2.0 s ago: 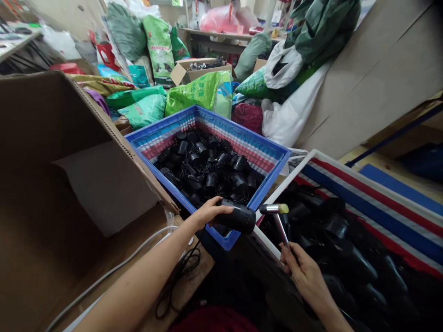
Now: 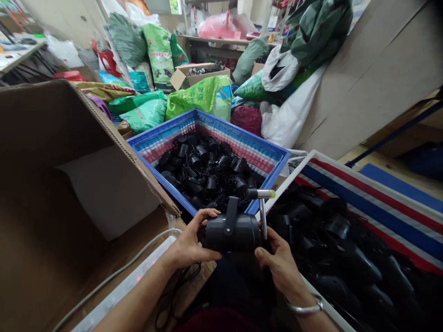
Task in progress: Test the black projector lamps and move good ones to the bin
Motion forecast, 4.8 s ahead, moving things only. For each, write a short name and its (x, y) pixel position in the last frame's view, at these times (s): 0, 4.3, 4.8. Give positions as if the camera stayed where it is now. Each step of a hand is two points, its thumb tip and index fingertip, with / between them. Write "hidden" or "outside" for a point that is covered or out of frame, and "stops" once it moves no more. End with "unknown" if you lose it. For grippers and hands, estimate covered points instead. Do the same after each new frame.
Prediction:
black projector lamp with bracket: (232, 232) outside outside

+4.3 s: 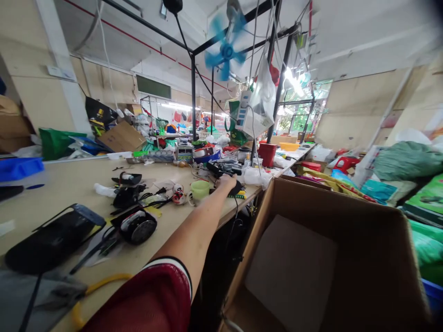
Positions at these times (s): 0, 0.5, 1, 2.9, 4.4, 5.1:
black projector lamp with bracket: (235, 188) (232, 189) (234, 179) outside hidden hidden
left hand: (234, 177)/(229, 177) (234, 178)/(227, 176) (243, 181)/(225, 178) unknown

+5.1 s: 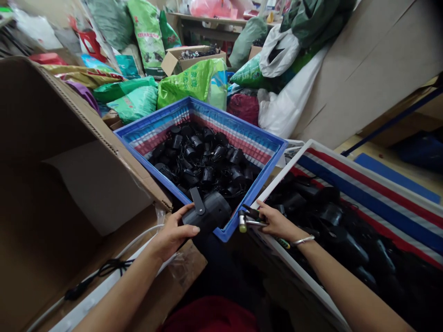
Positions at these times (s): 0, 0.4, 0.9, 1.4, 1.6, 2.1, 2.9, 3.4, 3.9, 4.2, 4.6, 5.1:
black projector lamp with bracket: (208, 213) (212, 216) (256, 238) (262, 237) (260, 242) (281, 253) (240, 221) (236, 222) (237, 211) (240, 215) (236, 207) (240, 208)
small mallet with yellow tip: (255, 222) (244, 202) (262, 201) (266, 213) (268, 218) (274, 207) (270, 205) (265, 214) (275, 211) (267, 207) (274, 210) (274, 200)
yellow and green handled pliers: (267, 226) (247, 228) (246, 207) (248, 214) (249, 217) (253, 206) (273, 226) (268, 225) (263, 223) (262, 225) (263, 222) (267, 215)
left hand: (199, 229)/(198, 206) (202, 231)/(209, 217) (239, 246)/(245, 231) (249, 243)/(256, 222) (246, 249)/(252, 229) (265, 264)/(270, 238) (231, 241)/(234, 211) (225, 246)/(229, 207) (235, 228)/(228, 204) (233, 234)/(230, 203) (231, 221)/(230, 200) (230, 226)/(235, 205)
right hand: (264, 229)/(261, 223) (241, 210)/(249, 213) (252, 210)/(254, 208) unknown

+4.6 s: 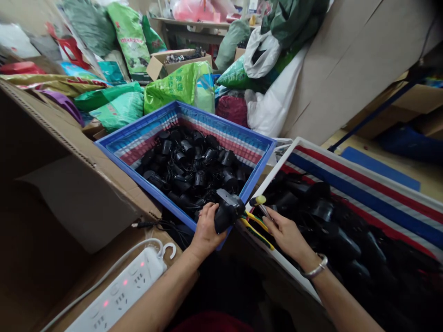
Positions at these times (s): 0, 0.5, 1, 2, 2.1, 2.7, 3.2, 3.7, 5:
black projector lamp with bracket: (227, 212) (231, 213) (233, 215) (238, 218) (238, 220) (238, 221) (238, 222) (225, 214) (216, 223)
small mallet with yellow tip: (265, 212) (263, 203) (261, 211) (264, 224) (271, 221) (266, 213) (274, 210) (267, 225) (264, 216)
yellow and green handled pliers: (255, 226) (257, 219) (256, 222) (260, 241) (262, 241) (265, 242) (263, 242) (255, 238) (255, 241)
left hand: (223, 227)/(220, 205) (222, 232)/(226, 211) (223, 234)/(228, 212) (223, 235)/(232, 213) (222, 235)/(233, 215) (221, 235)/(231, 218) (220, 237)/(232, 219) (224, 234)/(215, 206) (213, 251)/(206, 214)
right hand: (264, 217)/(259, 207) (264, 211)/(258, 197) (263, 221)/(260, 217) (263, 230)/(262, 229) (268, 226)/(265, 224) (274, 221)/(266, 205) (278, 220)/(274, 204) (257, 232)/(262, 227) (262, 226)/(258, 220)

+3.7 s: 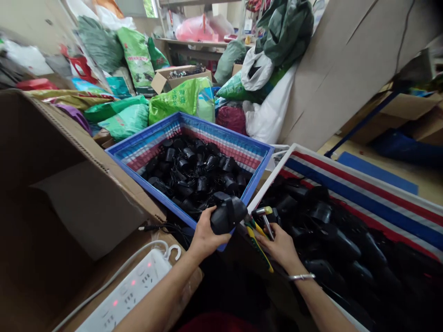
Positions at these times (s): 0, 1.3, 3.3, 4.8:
black projector lamp with bracket: (228, 215) (221, 223) hidden hidden
small mallet with yellow tip: (268, 226) (267, 215) hidden (231, 217)
left hand: (227, 234)/(218, 208) (218, 248)/(210, 215) unknown
right hand: (259, 233)/(263, 229) (262, 224)/(259, 220) unknown

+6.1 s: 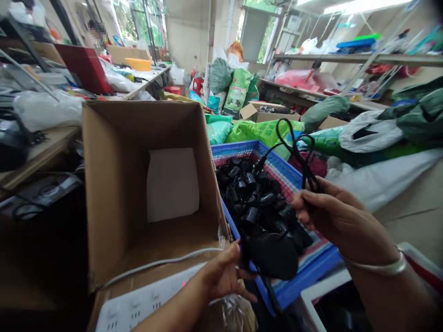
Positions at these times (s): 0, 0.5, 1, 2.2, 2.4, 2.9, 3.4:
black projector lamp with bracket: (273, 255) (242, 300) (223, 293) (179, 276) (164, 269) (157, 274) (161, 275)
left hand: (240, 248)/(247, 242) (218, 282)/(218, 270) (195, 303)/(199, 270) (145, 313)/(149, 279) (126, 318)/(140, 271) (125, 313)/(131, 272) (114, 320)/(118, 280)
right hand: (299, 191)/(300, 192) outside/(250, 270) (253, 322)/(248, 281) (231, 257)/(243, 232) (229, 256)/(247, 235) (211, 269)/(214, 260) (210, 275)/(212, 274)

